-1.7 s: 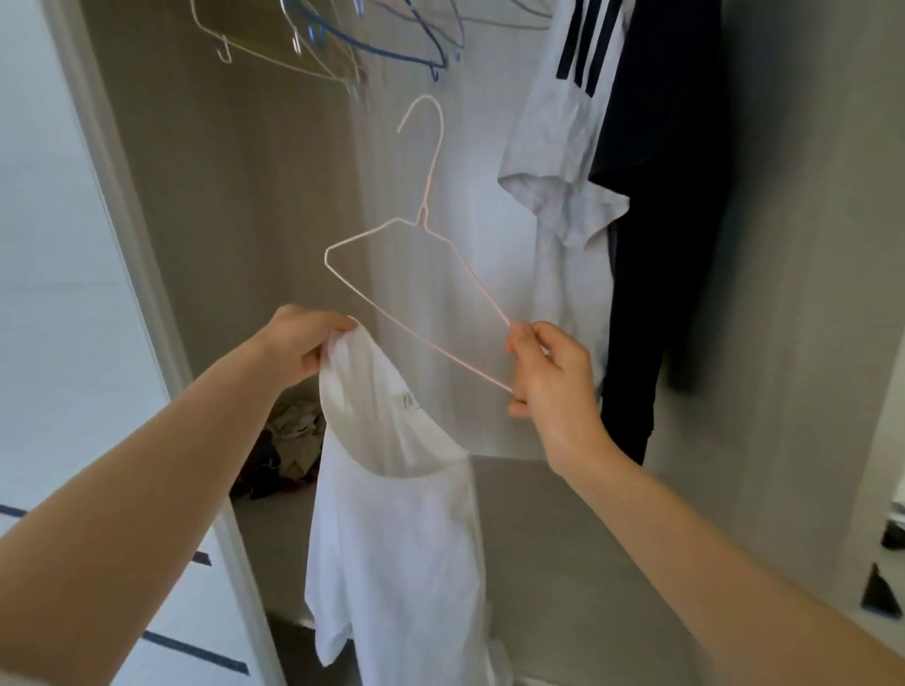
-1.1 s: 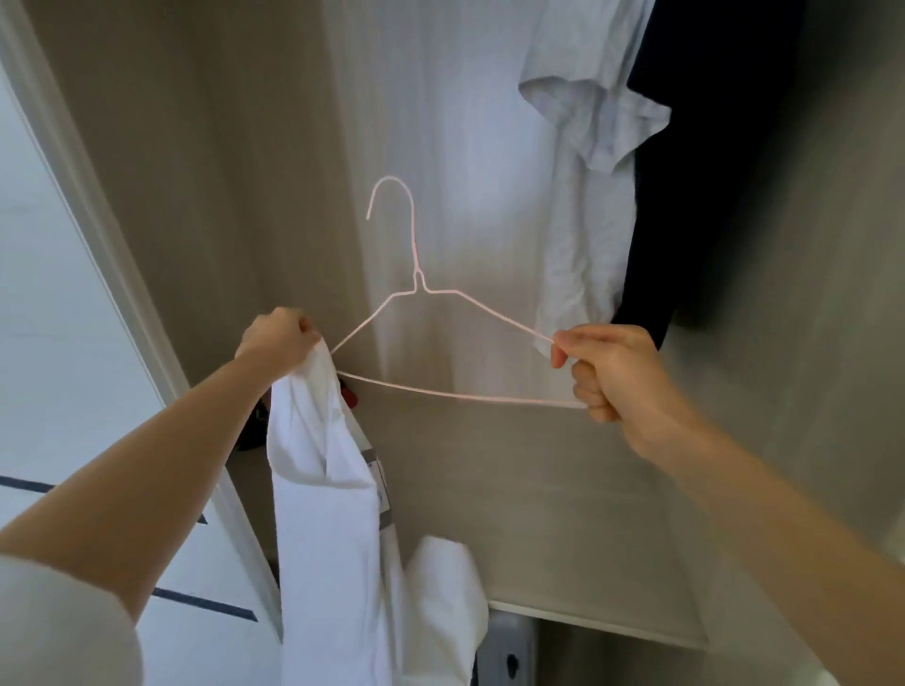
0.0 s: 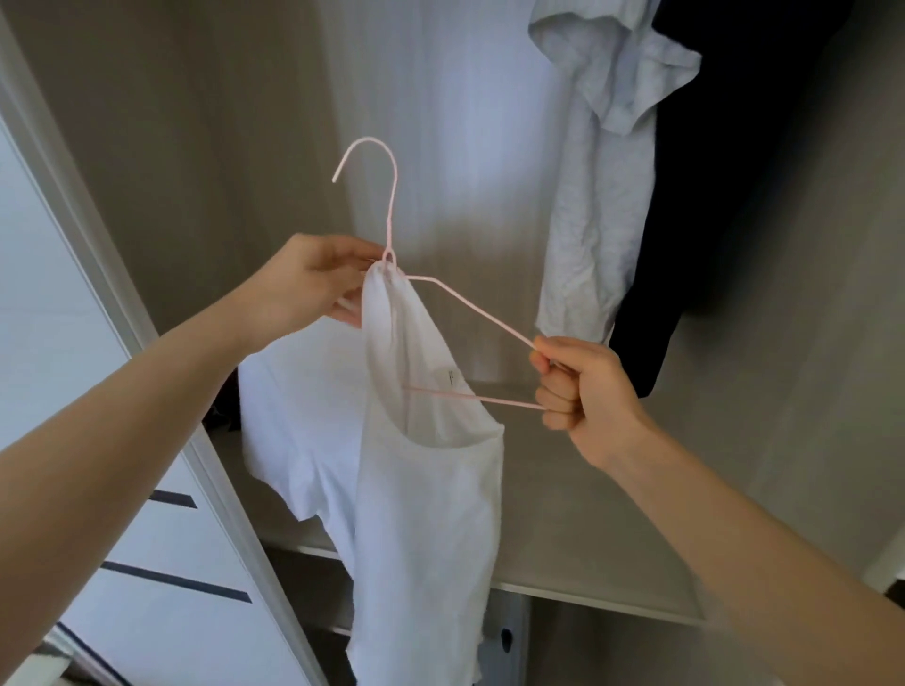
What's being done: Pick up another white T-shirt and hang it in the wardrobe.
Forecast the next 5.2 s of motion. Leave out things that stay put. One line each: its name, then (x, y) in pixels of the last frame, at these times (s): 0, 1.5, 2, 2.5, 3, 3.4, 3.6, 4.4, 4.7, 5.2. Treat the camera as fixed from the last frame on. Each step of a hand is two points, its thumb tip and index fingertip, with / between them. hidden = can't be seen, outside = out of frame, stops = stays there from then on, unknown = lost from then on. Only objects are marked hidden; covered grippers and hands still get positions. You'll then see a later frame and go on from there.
white T-shirt with teal print: (396, 481) (389, 489) (443, 489) (482, 452) (432, 424) (438, 432) (456, 431) (397, 294) (425, 205) (541, 123)
pale pink wire hanger: (403, 304) (355, 291) (440, 277) (495, 236) (465, 203) (427, 213) (436, 231) outside outside outside
left hand: (367, 270)/(396, 268) (350, 268)/(305, 305) (445, 278)/(432, 302) (366, 281)/(313, 313) (332, 245)/(283, 280) (343, 263)/(323, 286) (346, 248)/(316, 280) (283, 58)/(246, 115) outside/(280, 3) outside
right hand: (534, 344)/(549, 369) (526, 412)/(554, 421) (507, 332)/(539, 354) (593, 301)/(622, 317) (558, 300)/(575, 283) (554, 252)/(536, 278) (560, 215)/(554, 247) (556, 86)/(524, 121) outside outside

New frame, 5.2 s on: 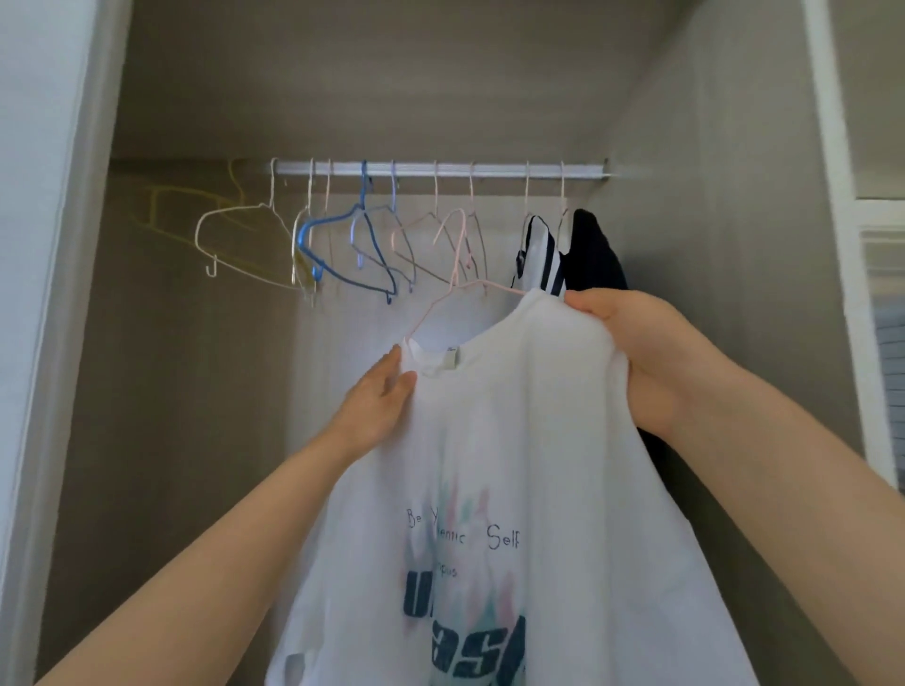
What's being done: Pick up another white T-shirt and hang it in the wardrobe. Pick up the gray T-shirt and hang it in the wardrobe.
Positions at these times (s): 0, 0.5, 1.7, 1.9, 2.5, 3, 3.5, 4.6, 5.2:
white T-shirt with teal print: (502, 509) (557, 463) (474, 389) (474, 408) (473, 452) (478, 515) (502, 496) hidden hidden
pale pink wire hanger: (457, 286) (500, 225) (486, 201) (480, 215) (485, 212) (485, 212) hidden hidden hidden
left hand: (412, 372)/(398, 345) (493, 309)/(504, 299) (472, 338)/(476, 328) (474, 348)/(474, 344) (474, 414)/(463, 384) (451, 482)/(451, 456) (369, 657)/(362, 623) unknown
right hand: (559, 304)/(535, 313) (532, 224)/(525, 231) (493, 240)/(488, 232) (491, 252)/(491, 246) (485, 329)/(487, 275) (463, 458)/(474, 399) (418, 639)/(421, 556) unknown

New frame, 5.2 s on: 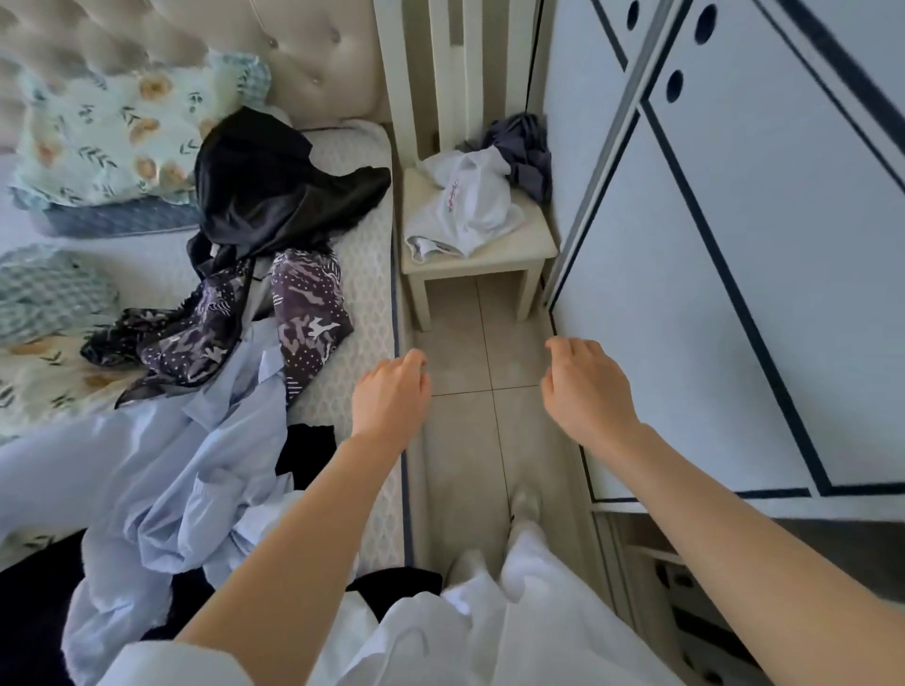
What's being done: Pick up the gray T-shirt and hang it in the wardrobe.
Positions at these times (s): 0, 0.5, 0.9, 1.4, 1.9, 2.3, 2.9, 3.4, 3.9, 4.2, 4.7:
light gray T-shirt with red script: (464, 205) (464, 205) (464, 205) (464, 205) (462, 212) (456, 188) (444, 93) outside (457, 52) (481, 57) (501, 71)
left hand: (418, 368)/(419, 365) (410, 232)/(409, 237) (403, 211)/(403, 218) (414, 239)/(406, 240) (418, 256)/(416, 260) (405, 215)/(403, 212) (390, 34)/(399, 21) outside outside outside outside
right hand: (556, 370)/(554, 350) (535, 223)/(530, 218) (491, 197)/(492, 195) (465, 225)/(473, 223) (476, 256)/(469, 244) (476, 192)/(480, 193) outside/(507, 6) outside outside outside outside

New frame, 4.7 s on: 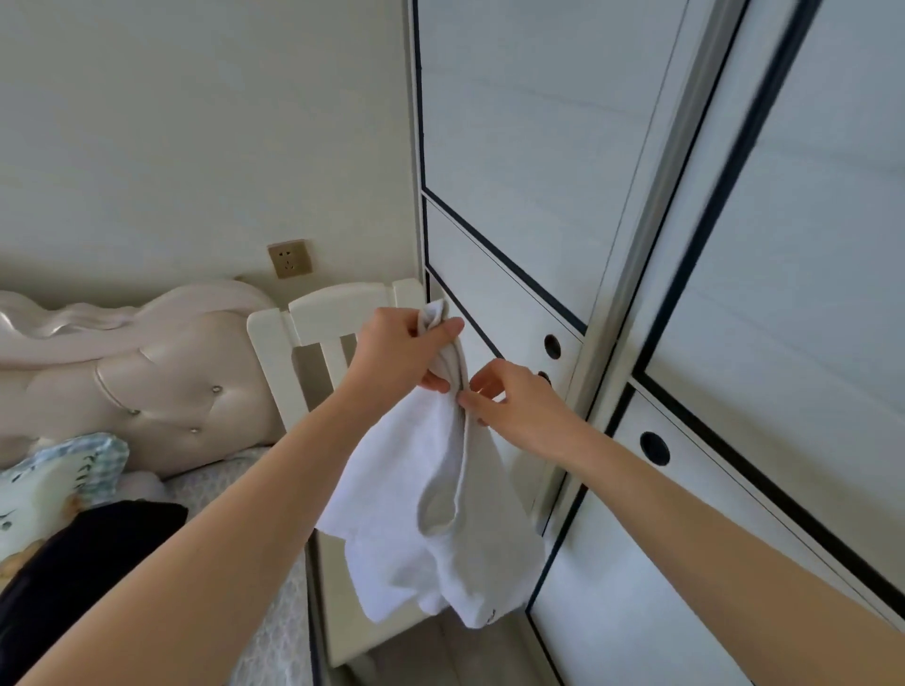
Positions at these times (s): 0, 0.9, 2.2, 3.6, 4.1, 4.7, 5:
light gray T-shirt with red script: (431, 495) outside hidden hidden hidden hidden hidden
left hand: (461, 322)/(433, 353) (627, 557)/(610, 553) outside unknown
right hand: (458, 390)/(467, 388) (843, 678)/outside unknown

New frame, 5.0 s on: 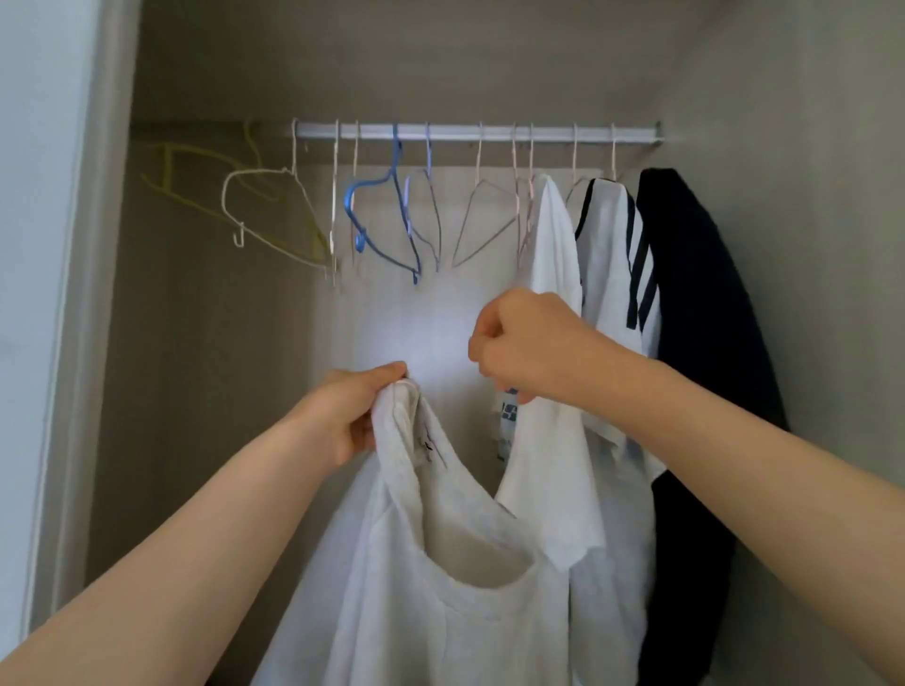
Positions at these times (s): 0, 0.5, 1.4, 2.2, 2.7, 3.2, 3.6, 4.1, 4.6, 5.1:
light gray T-shirt with red script: (424, 580) (415, 486) (409, 471) (413, 478) (446, 575) outside outside outside outside outside
pink hanger with small hooks: (518, 209) (511, 209) (503, 209) (514, 190) (552, 236) (621, 391) (600, 518) (545, 572) (495, 560) (502, 486)
left hand: (411, 367)/(409, 385) (409, 331)/(402, 351) (407, 335)/(403, 352) (415, 333)/(408, 352) (445, 364)/(434, 376) (445, 447)/(434, 485) (401, 532)/(376, 560) (393, 572)/(369, 594) (434, 493)/(426, 522) (418, 434)/(403, 456)
right hand: (485, 346)/(488, 354) (484, 184)/(484, 157) (519, 219)/(520, 215) (540, 197)/(532, 196) (579, 261)/(580, 257) (682, 394)/(701, 436) (694, 500)/(784, 576) (673, 563)/(732, 635) (610, 564)/(682, 653) (635, 525)/(698, 593)

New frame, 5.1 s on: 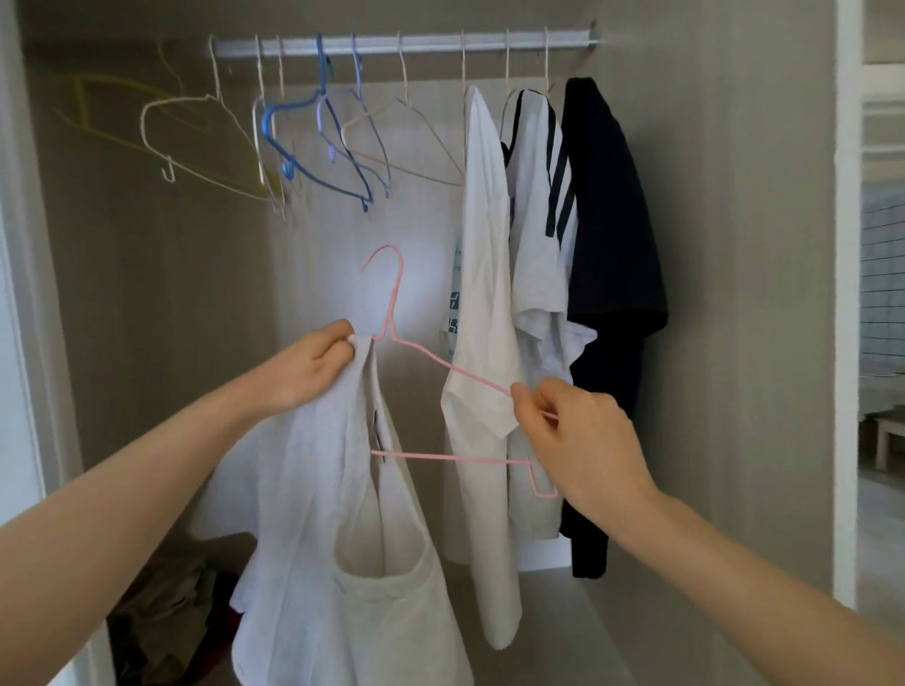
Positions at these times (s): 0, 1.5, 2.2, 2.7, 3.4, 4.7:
light gray T-shirt with red script: (332, 537) (386, 487) (423, 448) (405, 433) (417, 403) (503, 353)
pink hanger with small hooks: (403, 368) (402, 296) (404, 241) (352, 208) (350, 183) (432, 67)
left hand: (350, 340)/(340, 360) (349, 301)/(353, 324) (281, 290)/(278, 312) (233, 267)/(236, 294) (252, 257)/(257, 281) (438, 189)/(446, 169)
right hand: (514, 393)/(550, 432) (450, 343)/(481, 378) (532, 287)/(563, 293) (490, 248)/(507, 265) (489, 211)/(469, 236) (511, 34)/(489, 64)

